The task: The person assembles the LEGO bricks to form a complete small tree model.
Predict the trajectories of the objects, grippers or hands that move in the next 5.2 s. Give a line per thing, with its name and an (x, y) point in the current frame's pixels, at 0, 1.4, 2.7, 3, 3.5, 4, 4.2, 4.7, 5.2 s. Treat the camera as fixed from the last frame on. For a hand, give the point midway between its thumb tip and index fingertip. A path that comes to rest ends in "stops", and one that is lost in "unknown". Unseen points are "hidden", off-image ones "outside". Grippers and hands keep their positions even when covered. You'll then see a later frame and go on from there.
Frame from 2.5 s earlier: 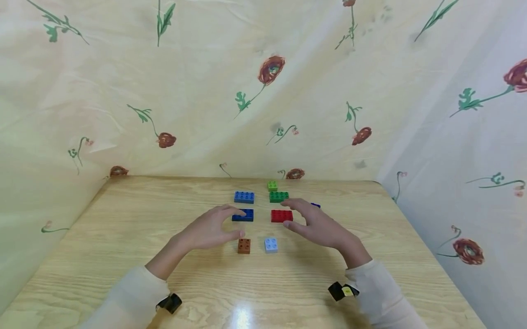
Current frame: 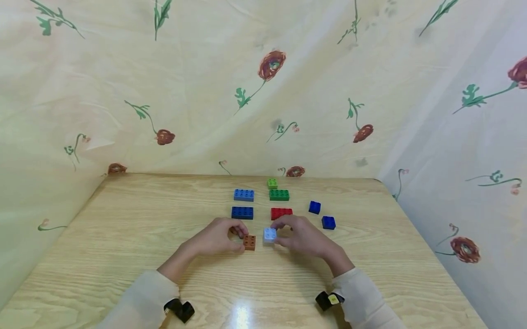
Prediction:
pale blue square brick: (270, 235) (255, 236) stops
right hand: (280, 237) (265, 238) (265, 238) (265, 238) (273, 233) (299, 221) (312, 216) (333, 213) (340, 221)

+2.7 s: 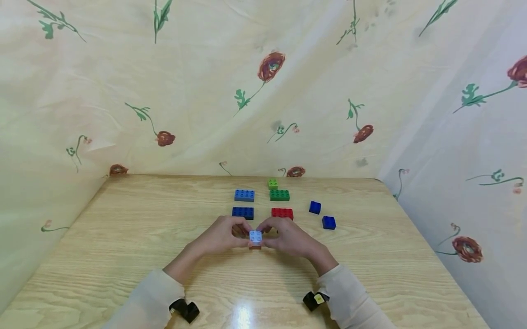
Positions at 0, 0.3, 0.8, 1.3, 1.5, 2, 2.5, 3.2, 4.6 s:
dark blue square brick: (329, 222) (329, 222) (329, 222) (329, 222) (329, 222) (329, 222) (328, 223) (328, 223) (267, 227)
right hand: (266, 239) (266, 239) (274, 234) (300, 222) (312, 217) (334, 214) (341, 221) (339, 224) (279, 226)

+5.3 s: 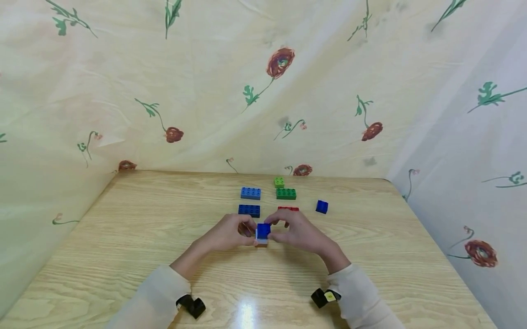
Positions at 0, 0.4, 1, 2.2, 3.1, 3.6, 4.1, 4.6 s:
left hand: (266, 238) (266, 238) (268, 230) (267, 232) (261, 209) stops

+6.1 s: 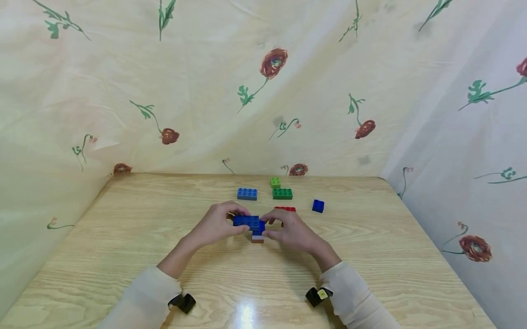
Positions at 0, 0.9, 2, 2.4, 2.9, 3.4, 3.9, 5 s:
red long brick: (285, 209) (285, 209) (285, 209) (285, 209) (285, 212) (285, 213) (283, 216) (272, 220)
right hand: (269, 228) (269, 227) (280, 218) (291, 208) (294, 209) (293, 213) (290, 215) (278, 222)

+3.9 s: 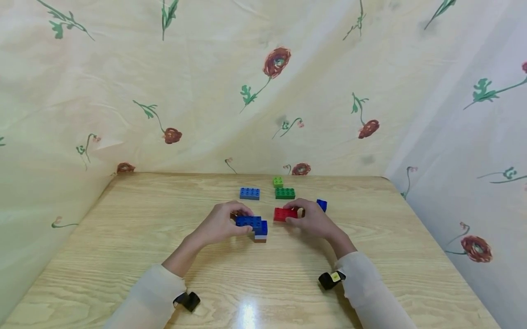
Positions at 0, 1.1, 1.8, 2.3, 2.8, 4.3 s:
red long brick: (286, 215) (275, 220) stops
right hand: (293, 214) (281, 222) stops

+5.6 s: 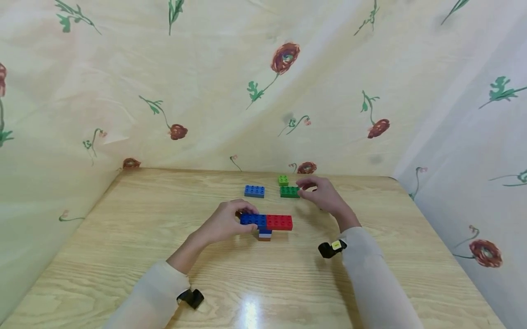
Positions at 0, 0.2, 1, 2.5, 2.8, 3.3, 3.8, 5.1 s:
green long brick: (290, 192) (290, 192) (288, 193) (269, 208) (265, 213) (262, 213) stops
right hand: (306, 188) (307, 185) (303, 194) (286, 209) (281, 213) stops

